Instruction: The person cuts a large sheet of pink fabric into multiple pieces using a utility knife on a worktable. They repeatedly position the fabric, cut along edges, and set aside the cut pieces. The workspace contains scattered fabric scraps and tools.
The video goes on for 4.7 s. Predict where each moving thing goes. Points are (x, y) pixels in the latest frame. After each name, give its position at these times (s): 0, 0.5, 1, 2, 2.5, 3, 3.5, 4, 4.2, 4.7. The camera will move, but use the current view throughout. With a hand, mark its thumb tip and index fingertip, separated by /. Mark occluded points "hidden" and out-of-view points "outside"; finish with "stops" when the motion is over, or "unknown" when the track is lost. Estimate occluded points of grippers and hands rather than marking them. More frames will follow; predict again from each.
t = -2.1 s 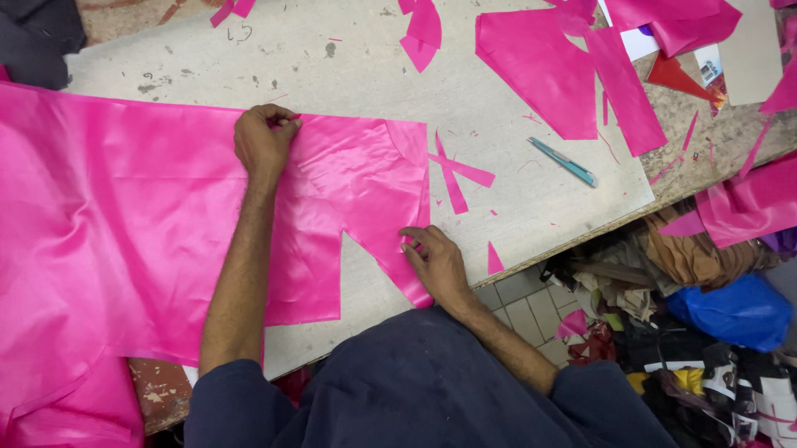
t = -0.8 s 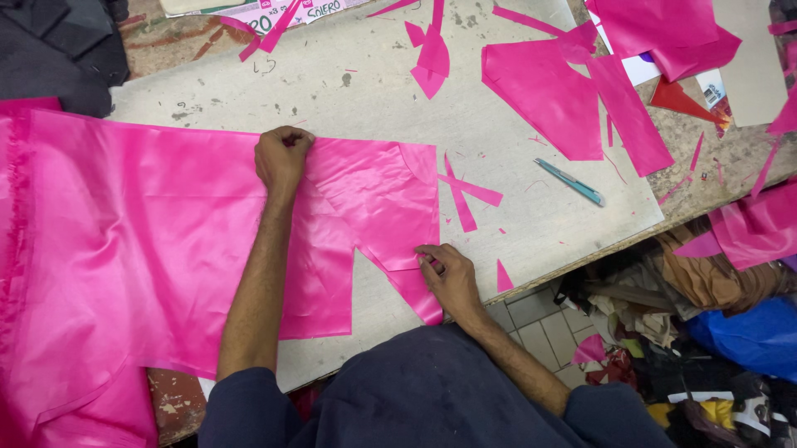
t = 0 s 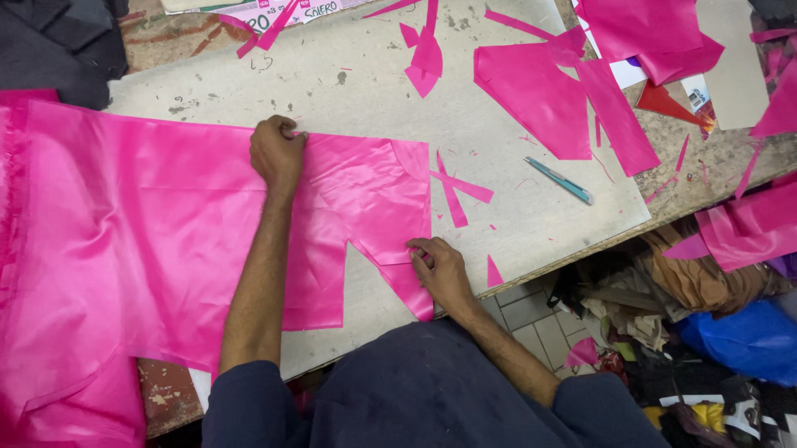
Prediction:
teal utility knife: (559, 180) (559, 180) (545, 173) (402, 152) (412, 176) (416, 164) (438, 186) (461, 130) (446, 205) (437, 196)
left hand: (304, 137)/(291, 126) (413, 195)/(378, 138) (417, 207)/(382, 133) (411, 204)/(392, 143) (412, 219)/(391, 148) (416, 219)/(401, 149) (414, 219)/(397, 151) (412, 213)/(391, 131) (415, 208)/(416, 153) (415, 260)/(432, 186)
right hand: (411, 257)/(408, 245) (416, 255)/(414, 237) (537, 170)/(540, 160) (400, 150)/(405, 145) (413, 179)/(412, 171) (420, 171)/(419, 164) (441, 192)/(433, 183) (461, 142)/(456, 135) (446, 211)/(448, 201) (432, 193)/(439, 186)

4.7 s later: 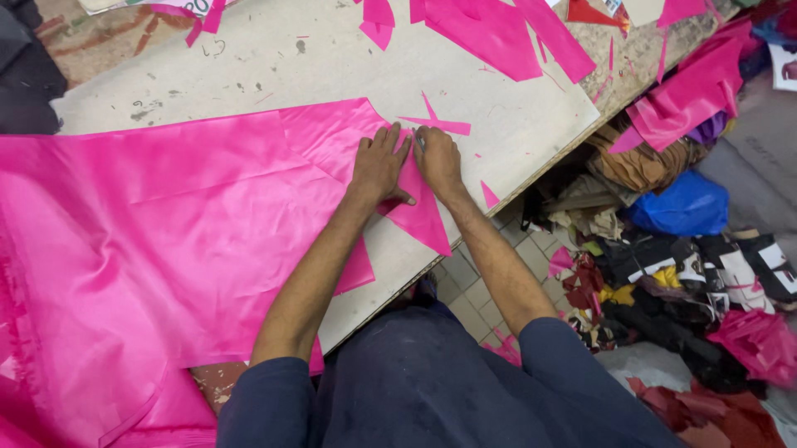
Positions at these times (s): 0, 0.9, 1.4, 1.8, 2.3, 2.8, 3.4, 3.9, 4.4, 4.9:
teal utility knife: (418, 138) (454, 201) (427, 198) (437, 201) (452, 205) (307, 151) (327, 171) (418, 209) (277, 94) (263, 39)
pointed pink fabric offcut: hidden (430, 213) (417, 229) (438, 209) (467, 255) hidden hidden hidden hidden hidden
left hand: (410, 207)/(407, 134) (397, 189)/(396, 138) (377, 212)/(361, 177) (377, 210)/(360, 176) (284, 139)/(304, 124) (291, 171)/(309, 131) (299, 157)/(306, 133) (288, 164)/(300, 113) (306, 142)/(224, 113) (309, 146)/(229, 120)
right hand: (412, 138)/(416, 130) (449, 209)/(444, 199) (397, 215)/(381, 208) (459, 194)/(447, 188) (462, 204)/(447, 197) (302, 154)/(301, 144) (333, 177)/(328, 168) (431, 218)/(418, 210) (291, 121)/(280, 128) (275, 71)/(270, 72)

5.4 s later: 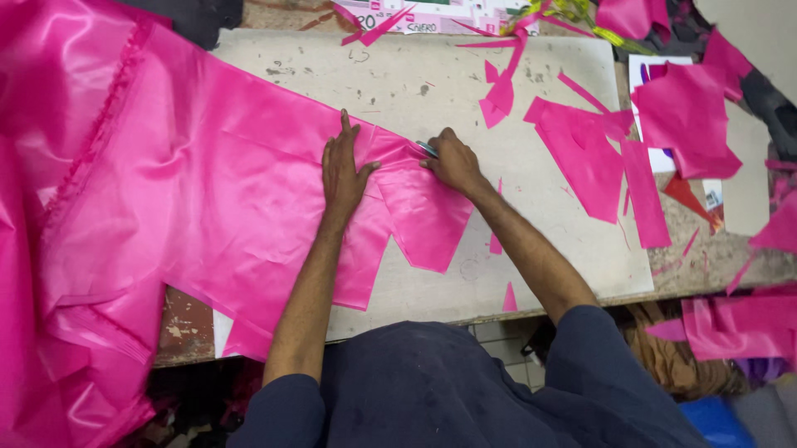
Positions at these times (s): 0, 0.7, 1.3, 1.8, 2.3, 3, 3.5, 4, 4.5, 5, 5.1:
large pink fabric sheet: (224, 187) (224, 187) (255, 192) (266, 203) (271, 193) (299, 207) (326, 208) stops
teal utility knife: (428, 149) (571, 200) (639, 160) (555, 236) (563, 237) (595, 267) stops
pink fabric template piece: (423, 205) (531, 219) (607, 188) (615, 185) (615, 185) (615, 185) (609, 174) (620, 190) (629, 189) (625, 193) (617, 192)
left hand: (382, 161)/(343, 108) (367, 154)/(348, 115) (374, 272)/(362, 252) (347, 268)/(342, 264) (390, 222)/(387, 218) (403, 233)/(401, 206) (480, 236)/(488, 223) (588, 208)/(577, 204) (574, 216)/(584, 206) (566, 209)/(564, 199) (566, 210)/(560, 195)
right hand: (419, 160)/(429, 148) (560, 200)/(568, 199) (619, 164)/(633, 158) (553, 238)/(555, 220) (557, 249)/(561, 229) (542, 242)/(543, 227) (562, 217)/(574, 209) (595, 226)/(594, 221) (579, 261)/(608, 233) (610, 248)/(610, 236) (620, 240)/(620, 229)

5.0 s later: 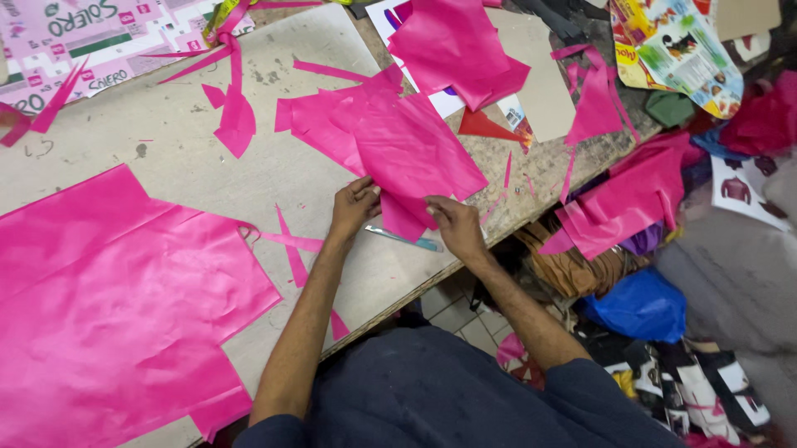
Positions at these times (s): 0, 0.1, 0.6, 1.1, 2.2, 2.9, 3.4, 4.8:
pink fabric template piece: (413, 152) (413, 150) (435, 149) (444, 128) (447, 46) stops
cut pink fabric panel: (401, 218) (400, 216) (399, 179) (391, 175) (387, 175) (389, 172) (389, 170) (407, 114)
cut pink fabric panel: hidden hidden hidden hidden (359, 226) (359, 217) (358, 213) (382, 200)
left hand: (378, 188)/(379, 176) (379, 189)/(373, 174) (377, 197)/(365, 189) (351, 190)/(354, 193) (366, 230)/(368, 228) (370, 226)/(374, 228) (367, 226)/(371, 227) (367, 227)/(338, 209)
right hand: (431, 209)/(426, 198) (442, 194)/(438, 184) (487, 167)/(490, 154) (493, 121)/(491, 117) (399, 234)/(384, 216) (396, 237)/(383, 210) (399, 219)/(391, 198) (400, 155)/(394, 136)

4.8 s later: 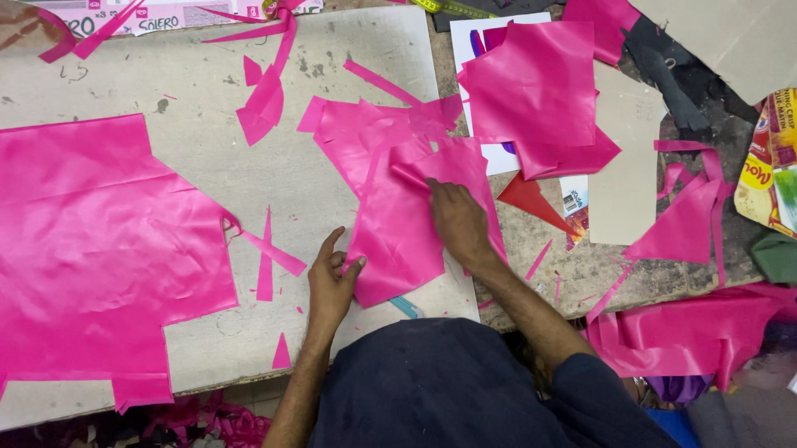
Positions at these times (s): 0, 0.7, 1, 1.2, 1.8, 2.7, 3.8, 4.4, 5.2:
cut pink fabric panel: (442, 168) (549, 194) (549, 194) (549, 194) (549, 194) hidden hidden hidden hidden
cut pink fabric panel: (392, 236) (407, 222) (521, 237) (576, 247) (547, 208) (556, 215) stops
tapered pink fabric piece: (352, 139) (352, 139) (352, 139) (352, 139) (394, 170) (533, 270) (379, 299) (379, 297) (204, 318)
left hand: (362, 262)/(342, 229) (403, 245)/(401, 231) (451, 224)/(452, 197) (333, 137)/(298, 121) (322, 147)/(309, 142) (396, 244)/(396, 230) (308, 265)/(304, 255) (327, 271)/(320, 260) (167, 258)/(171, 240)
right hand: (428, 198)/(430, 176) (475, 291)/(503, 232) (573, 221)/(565, 221) (616, 213)/(610, 206) (565, 216)/(569, 196) (459, 254)/(503, 188) (430, 315)/(434, 289) (443, 304)/(452, 285) (275, 355)/(281, 322)

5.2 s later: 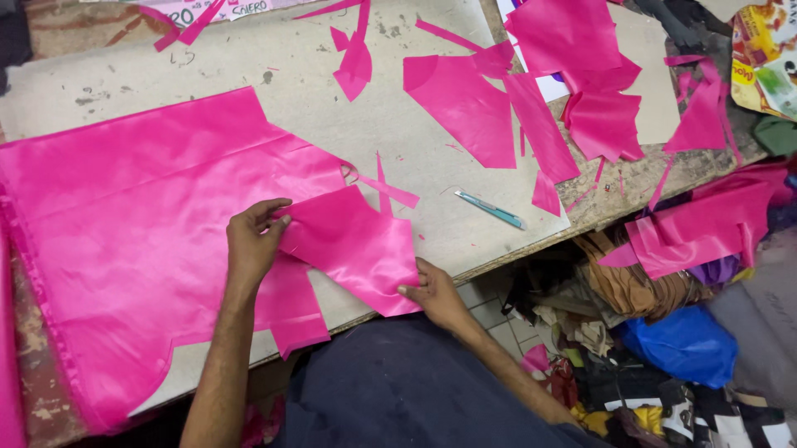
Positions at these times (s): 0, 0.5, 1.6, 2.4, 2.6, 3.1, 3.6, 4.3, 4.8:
tapered pink fabric piece: (355, 246) (340, 224) (341, 234) (339, 221) stops
tapered pink fabric piece: (464, 106) (464, 106) (465, 116) (456, 157) (453, 191) (506, 218) (593, 241) (657, 173) (704, 82)
left hand: (287, 217)/(287, 200) (275, 187)/(277, 171) (278, 203)/(276, 185) (348, 196)/(325, 156) (448, 231)/(446, 175) (487, 232)/(492, 235) (577, 193)/(576, 189) (605, 188)/(619, 180) (605, 247)/(601, 224)
right hand: (398, 288)/(394, 261) (410, 252)/(410, 232) (513, 156)/(518, 160) (490, 184)/(499, 158) (478, 204)/(475, 189) (498, 270)/(546, 196) (622, 267)/(614, 244) (666, 239)/(661, 226) (722, 99)/(738, 70)

